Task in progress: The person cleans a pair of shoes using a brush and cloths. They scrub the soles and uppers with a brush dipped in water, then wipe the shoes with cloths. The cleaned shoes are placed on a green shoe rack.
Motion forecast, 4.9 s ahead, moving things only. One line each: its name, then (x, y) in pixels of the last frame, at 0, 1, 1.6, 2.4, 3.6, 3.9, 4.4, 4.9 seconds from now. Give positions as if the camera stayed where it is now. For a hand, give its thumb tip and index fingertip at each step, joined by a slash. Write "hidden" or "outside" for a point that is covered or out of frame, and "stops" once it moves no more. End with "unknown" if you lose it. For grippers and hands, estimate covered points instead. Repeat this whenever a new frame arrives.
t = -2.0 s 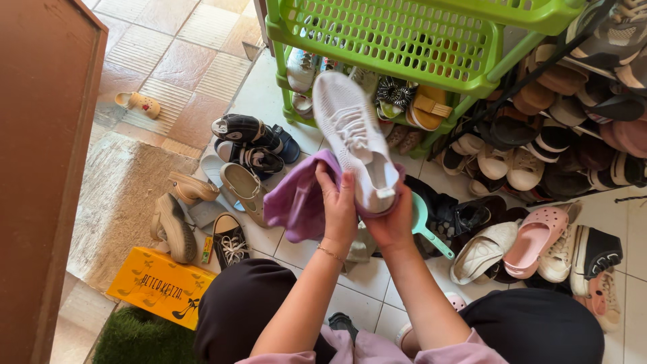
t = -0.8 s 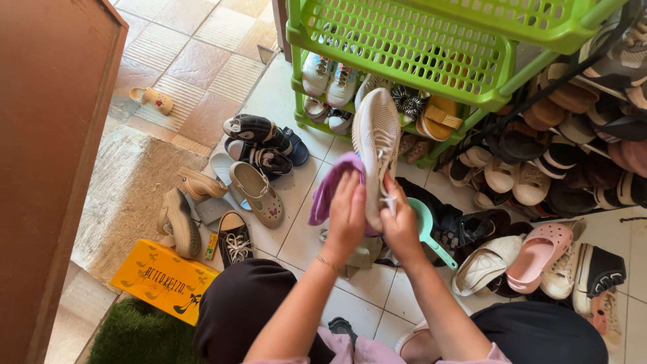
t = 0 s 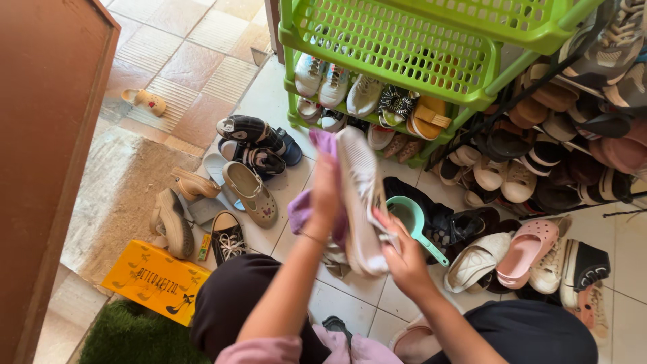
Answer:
white knit sneaker: (362, 200) (383, 214) (391, 183) (413, 180) (406, 243) (427, 209) (403, 185) (353, 156)
purple cloth: (315, 192) (332, 192) (321, 209) (324, 193) (354, 192) (340, 221) (350, 232) (350, 232)
left hand: (331, 160)/(337, 146) (311, 155)/(322, 151) (295, 168)/(307, 166) (350, 197)/(365, 193) (344, 158)/(350, 159) (380, 208)/(387, 195) (379, 189)/(375, 183) (331, 168)/(333, 167)
right hand: (386, 248)/(375, 213) (419, 222)/(399, 196) (441, 170)/(450, 154) (442, 169)/(423, 158) (415, 205)/(396, 198) (452, 193)/(432, 186) (421, 164)/(404, 165) (374, 215)/(366, 204)

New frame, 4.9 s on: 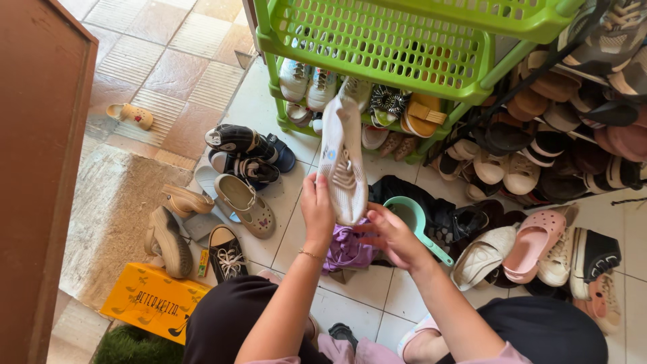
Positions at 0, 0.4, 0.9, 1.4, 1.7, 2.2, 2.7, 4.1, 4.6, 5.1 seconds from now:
white knit sneaker: (344, 162) (342, 156) (334, 113) (356, 102) (336, 93) (335, 93) (340, 93) stops
left hand: (321, 177)/(324, 174) (324, 176)/(313, 162) (344, 180)/(337, 170) (347, 185)/(343, 173) (349, 188)/(345, 177) (353, 195)/(348, 182) (355, 199)/(351, 185) (351, 197)/(336, 169) (353, 219)/(351, 192) (369, 237)/(373, 205)
right hand: (370, 221)/(361, 210) (359, 194)/(354, 186) (348, 144)/(348, 141) (369, 130)/(371, 130) (349, 112)/(353, 112) (332, 120)/(347, 109) (355, 128)/(356, 128) (373, 131)/(355, 130) (362, 223)/(369, 222) (402, 227)/(409, 232)

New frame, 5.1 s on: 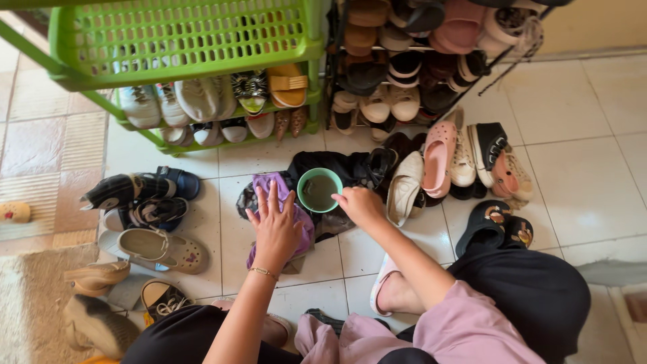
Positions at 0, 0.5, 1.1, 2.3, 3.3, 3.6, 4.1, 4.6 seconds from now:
black high-top sneaker with cream sole: (487, 150) (487, 150) (499, 139) (350, 196) (245, 219) (247, 227) stops
left hand: (300, 225)/(290, 193) (304, 253)/(300, 220) (362, 220)/(352, 188) (326, 227)/(290, 181) (252, 228)/(252, 223) (247, 225)/(258, 219) (248, 238)/(260, 229) (244, 250)/(257, 238)
right hand: (337, 200)/(347, 202) (418, 192)/(426, 184) (479, 185)/(497, 172) (400, 189)/(379, 178) (270, 250)/(272, 213) (274, 252)/(268, 233) (333, 204)/(340, 182) (329, 203)/(335, 186)

